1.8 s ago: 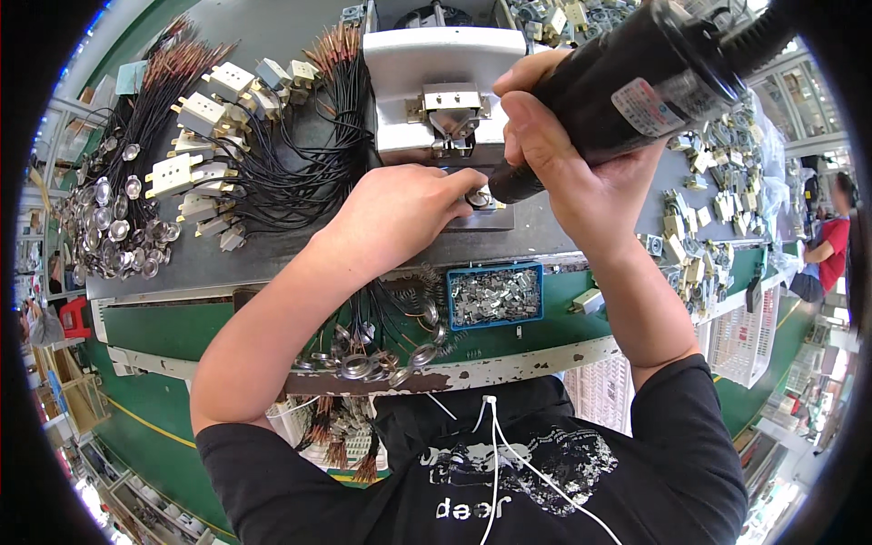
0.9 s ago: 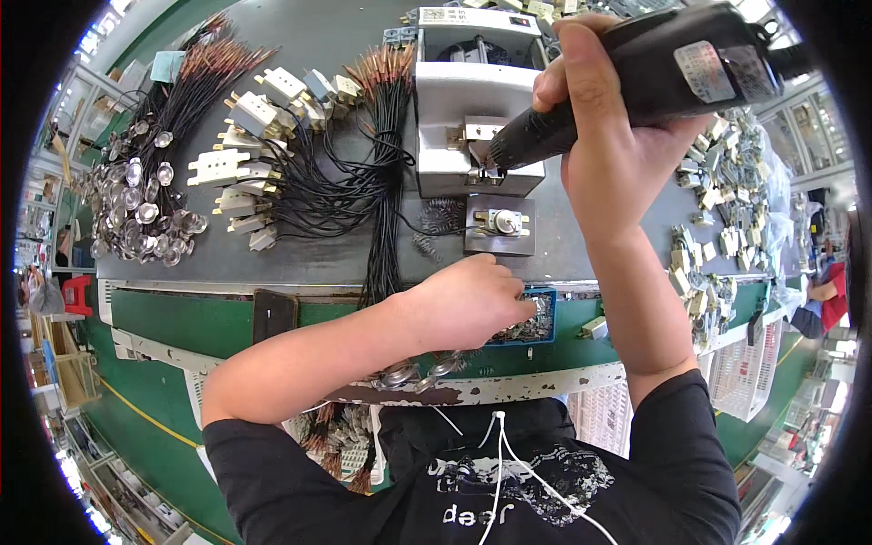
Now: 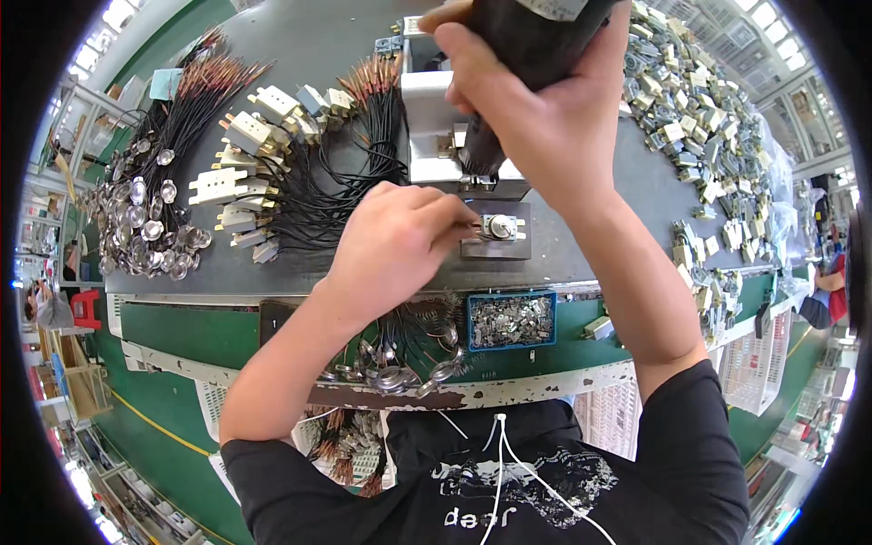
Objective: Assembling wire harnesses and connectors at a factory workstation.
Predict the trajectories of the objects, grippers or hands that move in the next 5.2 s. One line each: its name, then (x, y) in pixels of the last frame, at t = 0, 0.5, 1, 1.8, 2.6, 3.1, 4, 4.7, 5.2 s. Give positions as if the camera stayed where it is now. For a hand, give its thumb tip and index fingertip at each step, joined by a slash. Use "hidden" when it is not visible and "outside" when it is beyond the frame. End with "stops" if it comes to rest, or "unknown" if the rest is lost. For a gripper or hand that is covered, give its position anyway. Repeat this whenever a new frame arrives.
black electric screwdriver: (525, 48) (625, 114) (586, 108) (554, 115) (597, 85) (628, 65) stops
grey and cream thermostat body: (500, 228) (500, 228) (500, 228) (500, 228) (490, 248) (425, 197) (283, 98) stops
grey and cream thermostat body: hidden hidden hidden hidden hidden (610, 241) (501, 226) (496, 225) (489, 223)
left hand: (467, 241)/(465, 232) (471, 243)/(471, 236) (470, 246)/(471, 237) (479, 239)/(469, 217) (471, 265)/(494, 243) (315, 87)/(319, 63) (426, 244)/(431, 225) (431, 243)/(435, 222) (443, 242)/(444, 212)
right hand: (448, 43)/outside (516, 109)/(525, 89) (477, 131)/(491, 117) (452, 157)/(461, 137) (663, 247)/(655, 215) (614, 245)/(603, 223) (512, 247)/(512, 225) (500, 244)/(500, 224) (464, 245)/(456, 226)

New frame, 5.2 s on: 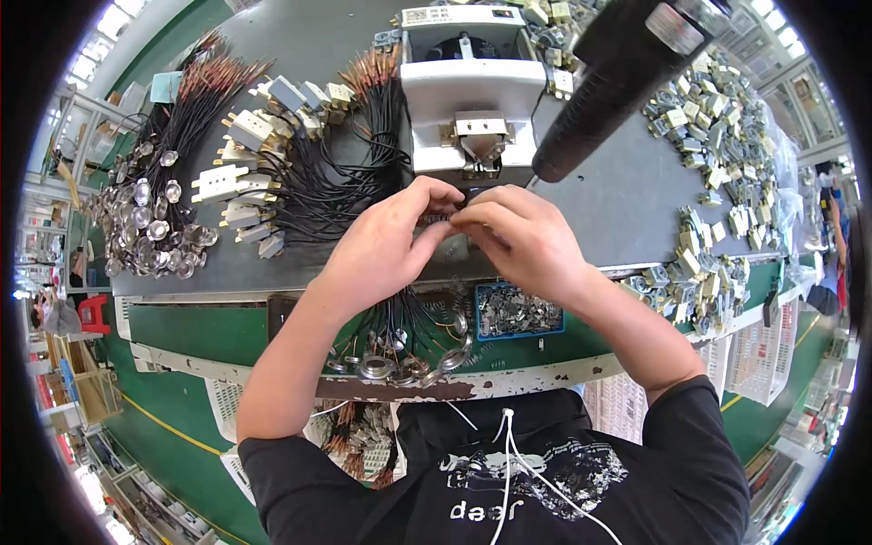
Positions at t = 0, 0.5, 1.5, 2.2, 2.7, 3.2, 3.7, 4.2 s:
small coil springs: (441, 217) (431, 195) (435, 200) (438, 208) stops
left hand: (450, 230)/(449, 200) (438, 214)/(441, 177) (430, 211)/(440, 150) (437, 223)/(456, 169) (437, 218)/(441, 158) (433, 218)/(441, 160) (427, 213)/(436, 185) (441, 221)/(442, 199)
right hand: (471, 233)/(462, 213) (468, 222)/(472, 191) (459, 209)/(452, 179) (459, 209)/(467, 209) (463, 213)/(459, 191) (463, 210)/(462, 183) (466, 195)/(469, 211) (462, 199)/(466, 202)

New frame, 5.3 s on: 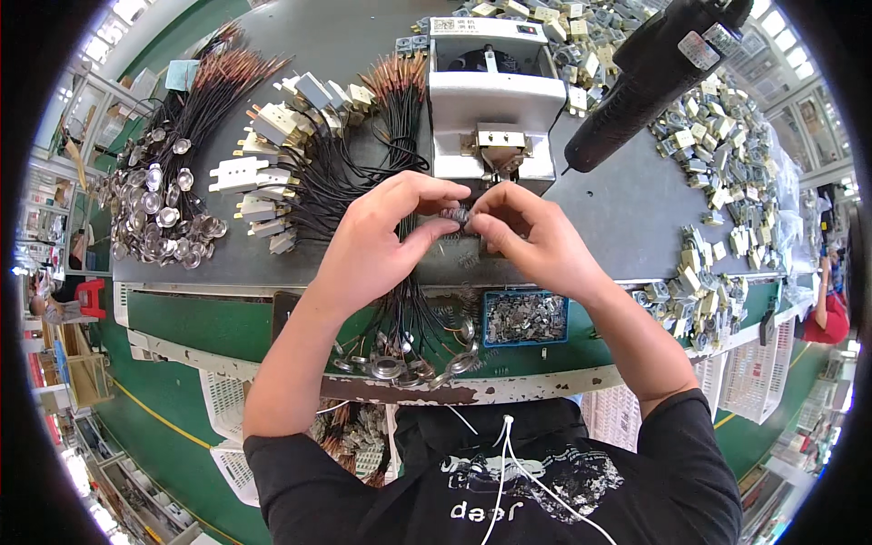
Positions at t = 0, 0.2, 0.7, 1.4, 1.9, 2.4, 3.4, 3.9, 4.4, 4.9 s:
small coil springs: (458, 215) (456, 211) (463, 220) (464, 214) (460, 215) (465, 223) (466, 218) (471, 214) (410, 235) hidden
left hand: (443, 222)/(452, 186) (443, 224)/(455, 184) (448, 227)/(465, 178) (446, 225)/(451, 199) (449, 219)/(448, 202) (441, 225)/(447, 212) (442, 235)/(451, 224) (436, 233)/(454, 223) (407, 248)/(412, 231) (389, 313)/(406, 302)
right hand: (475, 229)/(475, 210) (473, 230)/(471, 201) (475, 238)/(474, 213) (481, 221)/(483, 210) (477, 228)/(479, 209) (476, 219)/(478, 239) (481, 232)/(468, 213) (483, 203)/(484, 220) (420, 289)/(433, 294) (427, 285)/(437, 284)

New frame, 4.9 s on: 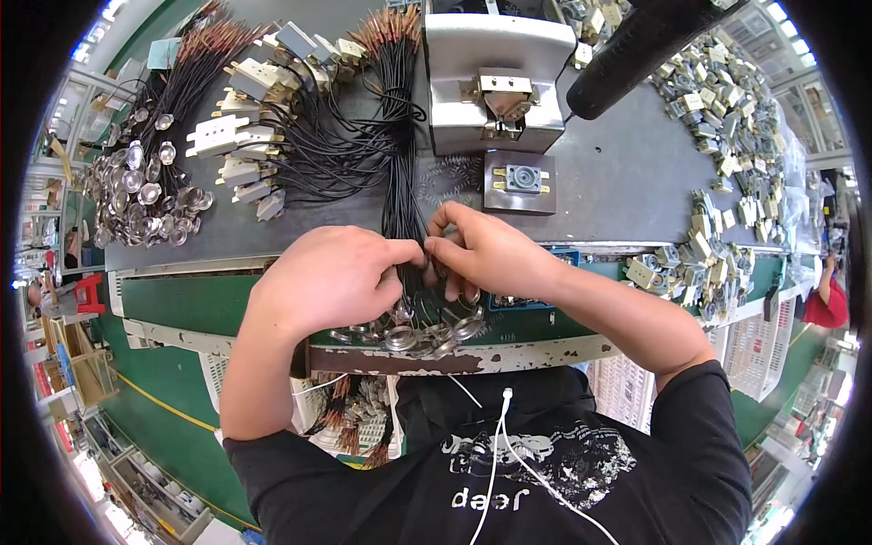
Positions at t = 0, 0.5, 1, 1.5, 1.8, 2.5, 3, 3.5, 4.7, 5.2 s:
black wire with round metal cap: (466, 327) (538, 325) (554, 298) (554, 304) (598, 271) (587, 174) (534, 216) (530, 226) (518, 180) (522, 180)
left hand: (387, 276)/(405, 265) (390, 247)/(398, 229) (508, 182)/(508, 165) (511, 188)/(513, 174) (504, 235)/(518, 220) (511, 207)/(516, 188) (491, 221)/(478, 210) (500, 238)/(481, 219) (505, 194)/(520, 166) (509, 196)/(519, 168)
right hand: (427, 246)/(437, 245) (494, 263)/(460, 234) (535, 280)/(513, 255) (532, 291)/(503, 277) (555, 265)/(541, 242) (577, 190)/(583, 146) (536, 209)/(511, 196) (538, 243)/(524, 196) unknown

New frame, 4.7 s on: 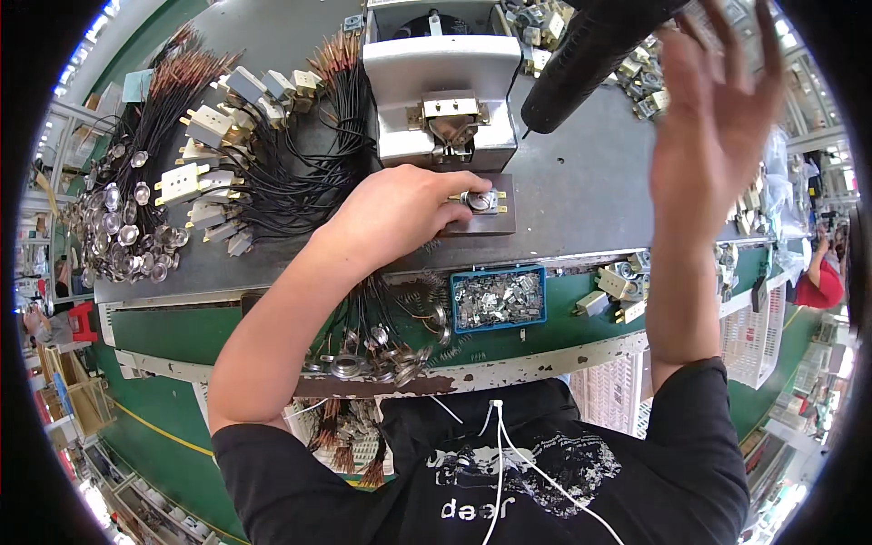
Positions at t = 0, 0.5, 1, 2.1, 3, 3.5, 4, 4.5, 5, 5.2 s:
black electric screwdriver: (599, 35) (596, 24) outside (591, 30) (648, 92) (660, 108) (654, 110) (637, 95) (628, 95) (609, 92)
left hand: (468, 215)/(483, 185) (471, 217)/(481, 187) (474, 215)/(478, 188) (471, 219)/(481, 188) (472, 215)/(475, 186) (482, 213)/(475, 195) (483, 213)/(468, 202) (479, 217)/(477, 188) stops

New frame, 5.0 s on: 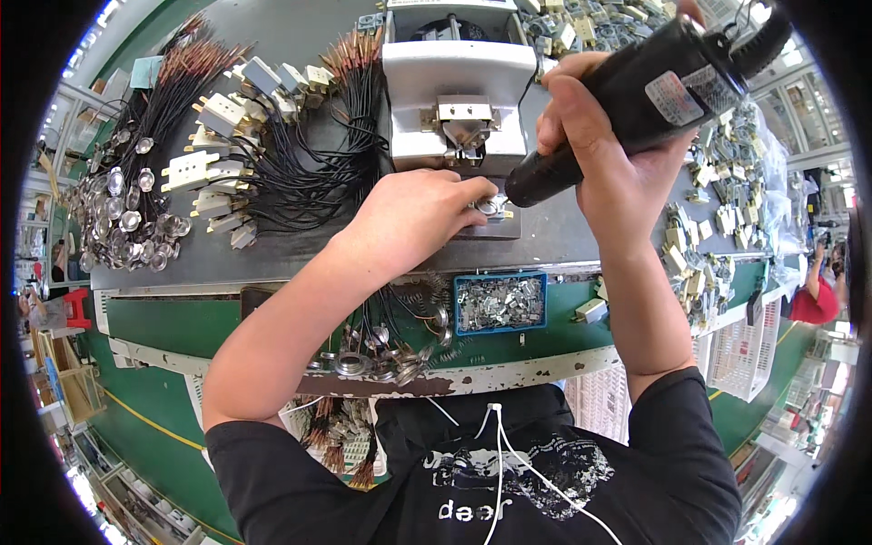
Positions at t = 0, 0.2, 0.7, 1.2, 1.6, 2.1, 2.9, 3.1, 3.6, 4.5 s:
black electric screwdriver: (634, 109) (615, 104) (593, 103) (670, 84) (594, 38) (492, 16) (656, 96) (630, 90) (488, 64) (503, 94)
left hand: (480, 221)/(481, 194) (474, 217)/(479, 192) (473, 220)/(479, 191) (478, 312)/(479, 305) (488, 310)/(495, 302) (500, 320)/(501, 309) (469, 226)/(463, 215) (464, 223)/(462, 212) (453, 225)/(459, 217) (468, 213)/(459, 190)
right hand: (556, 88)/(590, 40) (521, 100)/(534, 88) (495, 109)/(509, 86) outside (511, 12)/outside (440, 62)/outside (541, 81)/(561, 41) (514, 79)/(546, 39) (432, 55)/outside (454, 104)/(491, 39)

